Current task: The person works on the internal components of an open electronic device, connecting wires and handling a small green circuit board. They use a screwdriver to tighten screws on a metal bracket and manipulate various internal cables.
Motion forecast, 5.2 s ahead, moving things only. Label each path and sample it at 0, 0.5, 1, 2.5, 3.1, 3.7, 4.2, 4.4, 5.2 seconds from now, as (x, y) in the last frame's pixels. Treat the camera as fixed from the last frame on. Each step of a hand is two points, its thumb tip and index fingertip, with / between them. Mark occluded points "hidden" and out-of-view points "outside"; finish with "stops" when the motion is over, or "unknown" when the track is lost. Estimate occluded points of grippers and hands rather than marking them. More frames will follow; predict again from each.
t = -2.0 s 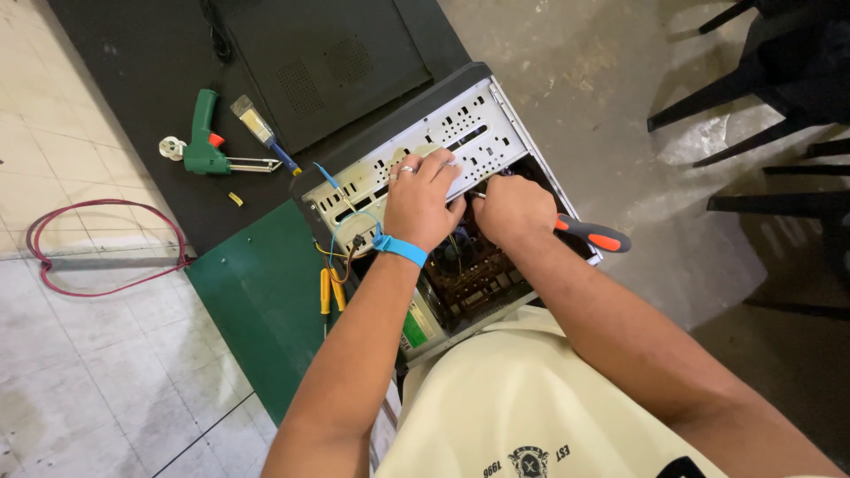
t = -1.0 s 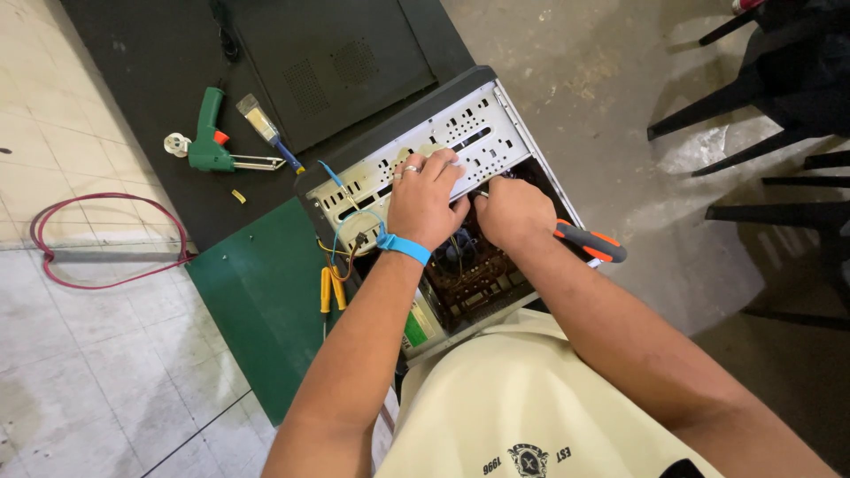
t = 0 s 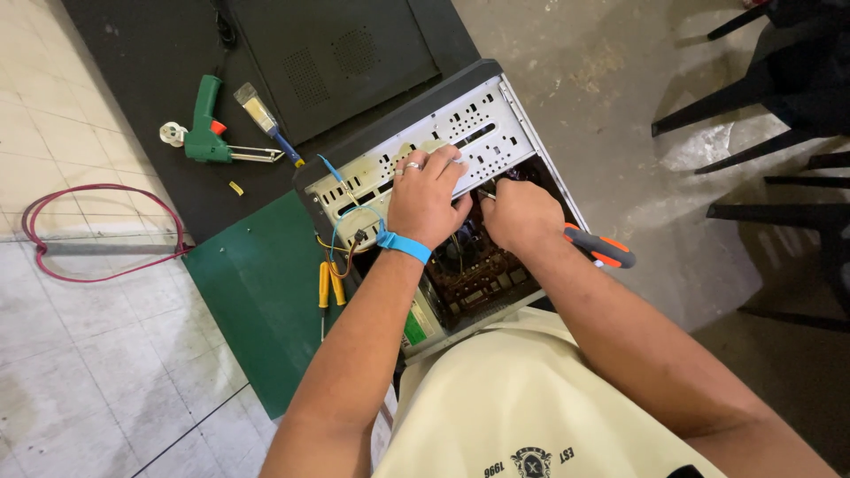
orange and black screwdriver: (576, 236) (581, 243) (584, 244) hidden (639, 341) (639, 295) (550, 271) (546, 267) (585, 219)
left hand: (462, 186)/(460, 172) (461, 186)/(462, 181) (460, 185)/(461, 182) (249, 287)/(252, 285) (254, 235)/(257, 235) (352, 231)/(354, 230) (505, 256)/(509, 257) (505, 252)/(504, 257) (557, 239)/(553, 226)
right hand: (490, 200)/(505, 206) (495, 210)/(511, 213) (499, 216)/(512, 213) (481, 218)/(507, 212) (665, 242)/(652, 263) (615, 271)/(603, 290) (511, 269)/(510, 258) (514, 262)/(513, 258) (560, 231)/(555, 231)

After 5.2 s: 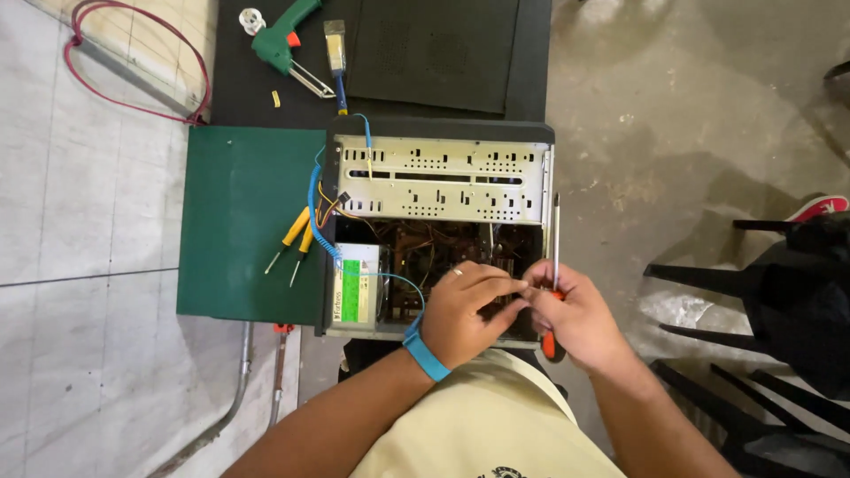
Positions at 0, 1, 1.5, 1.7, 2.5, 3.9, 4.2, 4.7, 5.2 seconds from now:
orange and black screwdriver: (554, 295) (483, 316) (473, 323) (498, 310) (542, 204) (486, 207) (464, 218) (454, 232) (464, 226)
left hand: (523, 294)/(526, 282) (425, 312)/(414, 312) (429, 329)/(419, 324) (445, 309)/(443, 307) (490, 248)/(474, 247) (488, 248)/(472, 244) (491, 250)/(473, 241) (484, 255)/(478, 255) (486, 253)/(472, 249)
right hand: (528, 293)/(524, 290) (450, 304)/(449, 310) (435, 322)/(441, 329) (462, 313)/(467, 304) (513, 213)/(515, 201) (482, 213)/(486, 208) (485, 222)/(490, 221) (487, 222)/(483, 218) (490, 227)/(484, 211)

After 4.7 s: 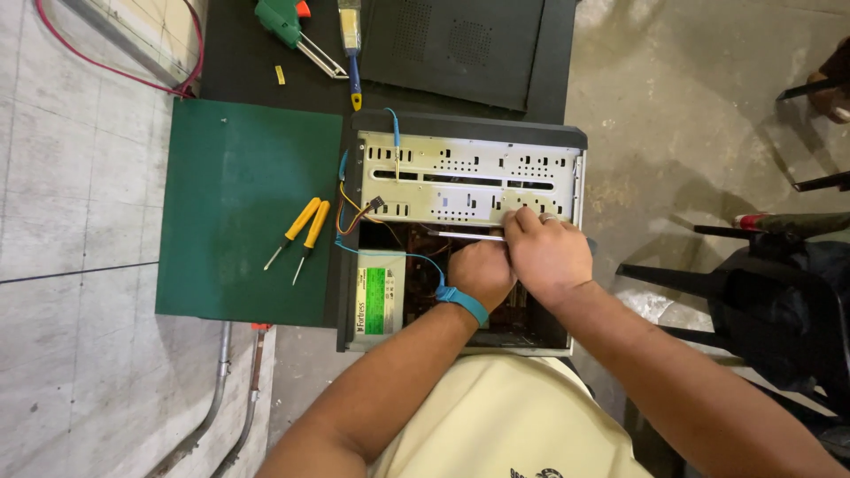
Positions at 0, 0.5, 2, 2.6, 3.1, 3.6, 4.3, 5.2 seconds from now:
orange and black screwdriver: (486, 238) (496, 231) (576, 213) (565, 210) (575, 203) (557, 213) (531, 222) (519, 226)
right hand: (523, 229)/(518, 224) (524, 234)/(519, 217) (595, 217)/(623, 195) (580, 205)/(607, 188) (598, 187)/(623, 178) (558, 209)/(593, 201) (542, 229)/(606, 216) (522, 236)/(574, 215)

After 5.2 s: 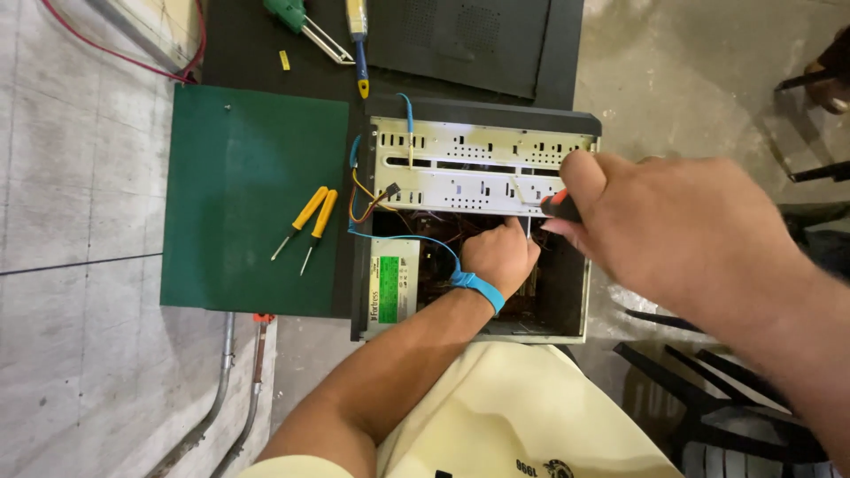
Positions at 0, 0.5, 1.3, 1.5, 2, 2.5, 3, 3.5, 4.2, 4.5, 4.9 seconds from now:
orange and black screwdriver: (556, 204) (566, 198) (586, 179) (584, 187) (593, 182) (580, 192) (576, 193) (579, 191) (591, 178) (572, 177) (564, 174)
left hand: (527, 240)/(509, 239) (529, 235)/(504, 241) (579, 209)/(585, 182) (581, 218)/(576, 194) (587, 208)/(579, 186) (586, 211)/(576, 192) (589, 214)/(580, 185) (590, 211)/(570, 195) (571, 209)/(581, 189) (573, 202)/(572, 186) (565, 196)/(572, 181)
right hand: (561, 214)/(615, 192) (574, 210)/(632, 187) (581, 191)/(643, 193) (583, 211)/(618, 189) (583, 202)/(647, 190) (635, 211)/(642, 216) (606, 211)/(646, 196) (624, 212)/(645, 206) (568, 184)/(643, 211) (605, 193)/(637, 94) (646, 187)/(628, 177)

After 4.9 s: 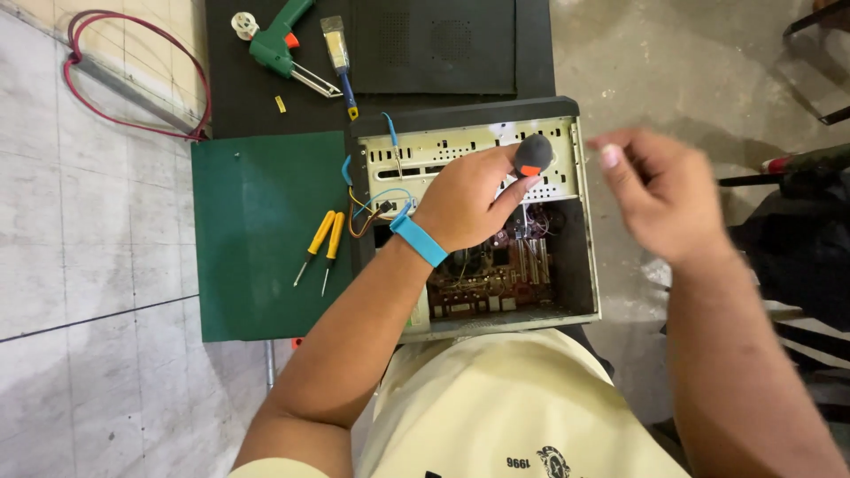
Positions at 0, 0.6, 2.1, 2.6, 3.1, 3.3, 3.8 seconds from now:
orange and black screwdriver: (530, 159) (203, 153) (258, 232) (277, 229) (292, 235) stops
yellow, red and black power cable: (364, 214) (364, 214) (364, 214) (364, 214) (364, 214) (373, 231) (372, 229)
left hand: (529, 179)/(536, 164) (207, 153)/(233, 157) (287, 256)/(278, 260) (282, 256)/(275, 253) (275, 238)/(275, 235) (368, 227)/(371, 225) (390, 239)/(388, 229)
right hand: (604, 156)/(589, 150) (568, 247)/(593, 224) (554, 246)/(578, 253) (561, 244)/(585, 250) (577, 247)/(596, 236) (564, 259)/(561, 244) (517, 239)/(534, 241)

